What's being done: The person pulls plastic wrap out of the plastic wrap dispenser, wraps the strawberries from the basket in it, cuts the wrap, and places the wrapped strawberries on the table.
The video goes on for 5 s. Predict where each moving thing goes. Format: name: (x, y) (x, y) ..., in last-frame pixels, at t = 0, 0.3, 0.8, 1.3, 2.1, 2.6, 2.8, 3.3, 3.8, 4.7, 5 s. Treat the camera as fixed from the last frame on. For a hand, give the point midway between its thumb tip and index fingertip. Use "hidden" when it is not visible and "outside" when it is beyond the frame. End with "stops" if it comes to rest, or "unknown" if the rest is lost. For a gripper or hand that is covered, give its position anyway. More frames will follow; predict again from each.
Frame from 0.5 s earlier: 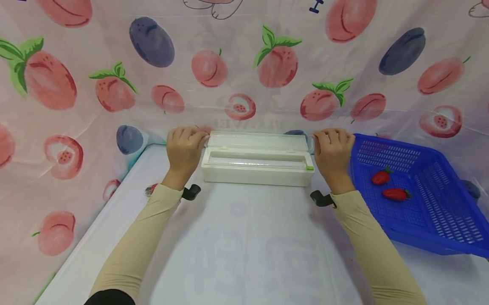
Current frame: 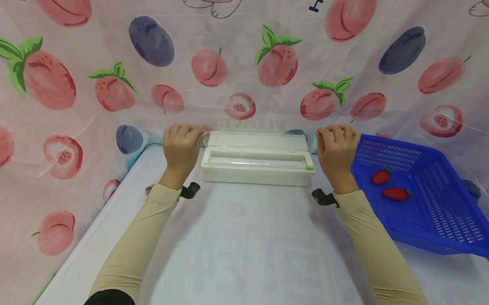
clear plastic wrap sheet: (260, 147) (260, 148) (257, 172) (255, 194) stops
left hand: (206, 129) (205, 132) (202, 183) (206, 216) (209, 215) (213, 212) (213, 210) (207, 165) stops
right hand: (320, 129) (322, 131) (317, 180) (304, 221) (303, 223) (298, 219) (300, 216) (315, 178) (349, 155) (404, 163) unknown

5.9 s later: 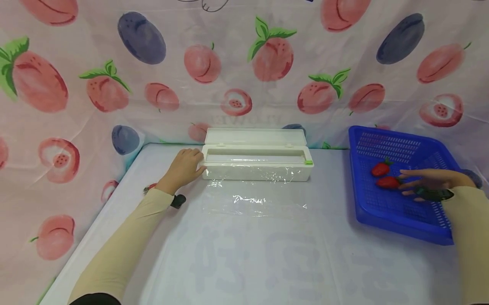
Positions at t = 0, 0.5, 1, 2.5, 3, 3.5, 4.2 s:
red strawberry: (388, 182) (372, 181) (366, 177) (375, 161) hidden hidden (304, 165)
right hand: (395, 175) (381, 171) (371, 168) (381, 167) unknown

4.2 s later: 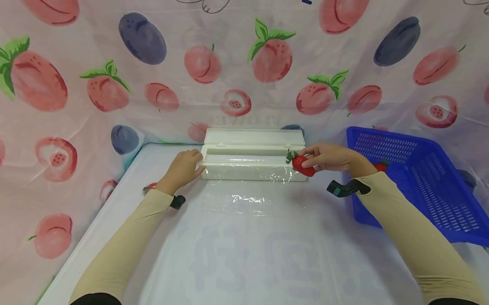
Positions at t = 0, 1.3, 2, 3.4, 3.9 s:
red strawberry: (303, 164) (259, 197) (257, 203) stops
left hand: (205, 164) (205, 164) (204, 164) (231, 196) (227, 209)
right hand: (299, 164) (260, 195) (256, 200) (275, 203) (282, 214)

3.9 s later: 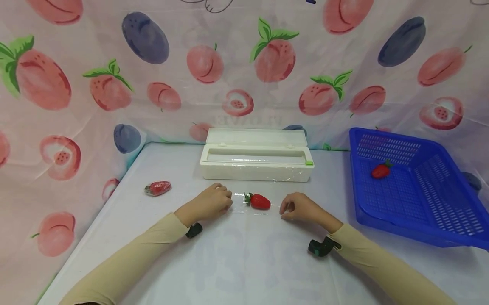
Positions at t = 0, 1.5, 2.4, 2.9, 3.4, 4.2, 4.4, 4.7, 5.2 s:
clear plastic wrap sheet: (256, 191) (257, 181) (259, 179) stops
red strawberry: (259, 202) (261, 189) (265, 188) (264, 192) (265, 190) (268, 192) (268, 190) (267, 188) (266, 186)
left hand: (228, 209) (230, 177) (264, 186) (263, 192) (265, 190) (266, 189) (265, 188) (263, 184) (264, 182)
right hand: (283, 215) (283, 188) (284, 189) (285, 181) (269, 189) (269, 187) (270, 186) (270, 182) (269, 187)

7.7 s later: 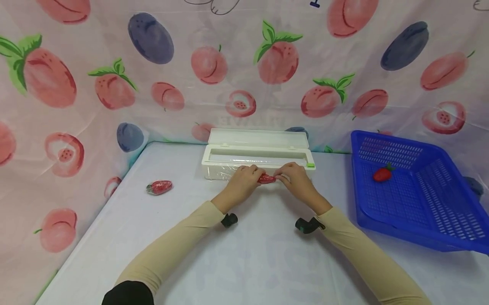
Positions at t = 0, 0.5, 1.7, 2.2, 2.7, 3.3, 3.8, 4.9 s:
left hand: (264, 178) (257, 181) (259, 184) (261, 185) (264, 185) (285, 171) (307, 163) (305, 162)
right hand: (275, 177) (271, 184) (273, 187) (280, 180) (296, 166) stops

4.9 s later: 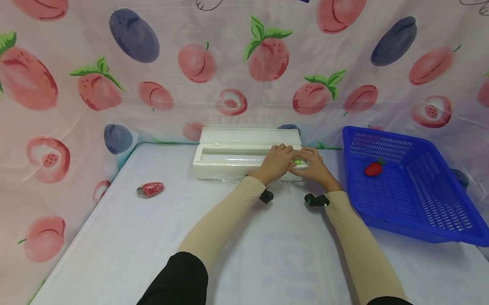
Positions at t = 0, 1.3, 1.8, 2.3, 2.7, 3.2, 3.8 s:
clear plastic wrap sheet: (244, 175) (244, 175) (244, 175) (244, 175) (244, 175) (244, 175) (257, 183)
green slide cutter of the wrap dispenser: (298, 161) (253, 162) (224, 162) (205, 162) (198, 162) stops
left hand: (298, 160) (252, 163) (224, 163) (204, 163) (187, 171) (192, 159) (247, 180)
right hand: (292, 162) (292, 166) (292, 165) (291, 165) (291, 165) (291, 163) (268, 178)

